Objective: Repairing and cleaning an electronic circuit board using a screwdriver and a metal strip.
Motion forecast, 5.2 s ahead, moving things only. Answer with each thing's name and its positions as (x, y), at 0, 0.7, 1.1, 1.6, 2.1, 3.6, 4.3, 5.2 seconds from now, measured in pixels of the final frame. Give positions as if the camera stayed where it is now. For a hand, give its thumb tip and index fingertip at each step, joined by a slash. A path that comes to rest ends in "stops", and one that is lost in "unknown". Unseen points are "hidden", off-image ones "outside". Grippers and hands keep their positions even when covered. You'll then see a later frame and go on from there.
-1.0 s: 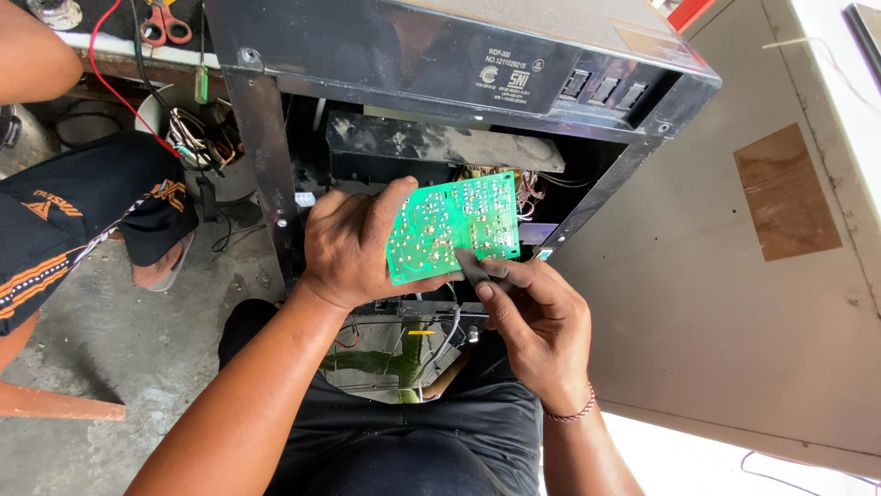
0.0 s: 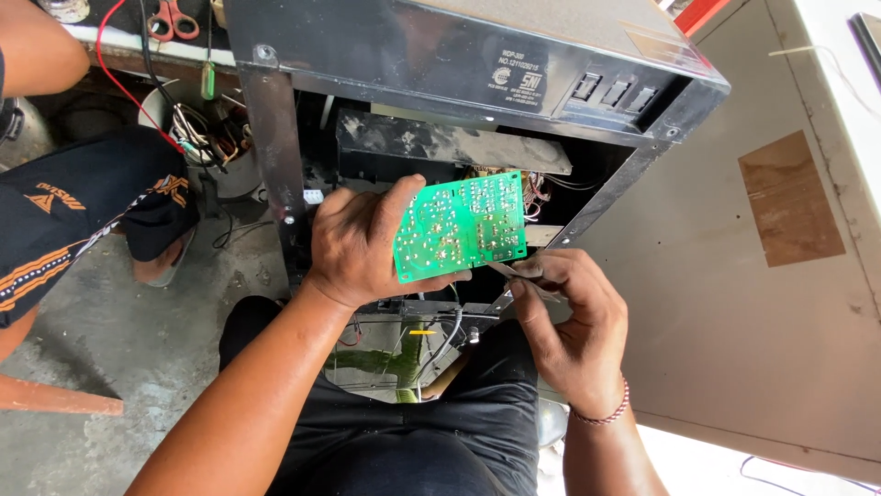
flat metal strip: (520, 280) (482, 260) (478, 256) (478, 255) (479, 257) (517, 268) (475, 256) (480, 230)
right hand: (514, 277)/(519, 270) (501, 257)/(494, 266) (498, 256)/(491, 266) (499, 253)/(492, 263) (501, 255)/(494, 265) (510, 267)/(509, 263) (480, 273)/(482, 248) (480, 228)/(476, 226)

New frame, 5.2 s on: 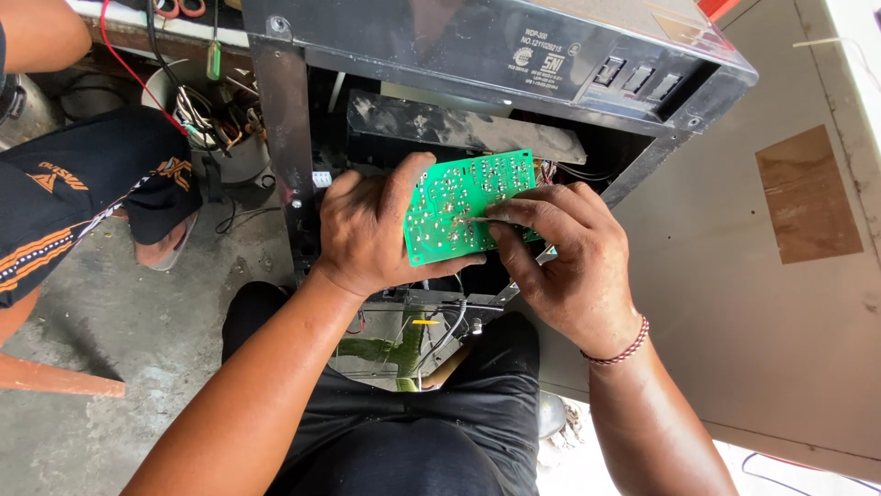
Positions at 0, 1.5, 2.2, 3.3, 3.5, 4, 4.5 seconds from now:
flat metal strip: (493, 220) (474, 218) (473, 215) (500, 258) (488, 251) (476, 243) (477, 242)
right hand: (493, 218)/(489, 216) (497, 209)/(478, 212) (496, 209)/(483, 210) (504, 277)/(510, 266) (494, 273)/(504, 254) (488, 259)/(487, 248) (487, 261)/(485, 245)

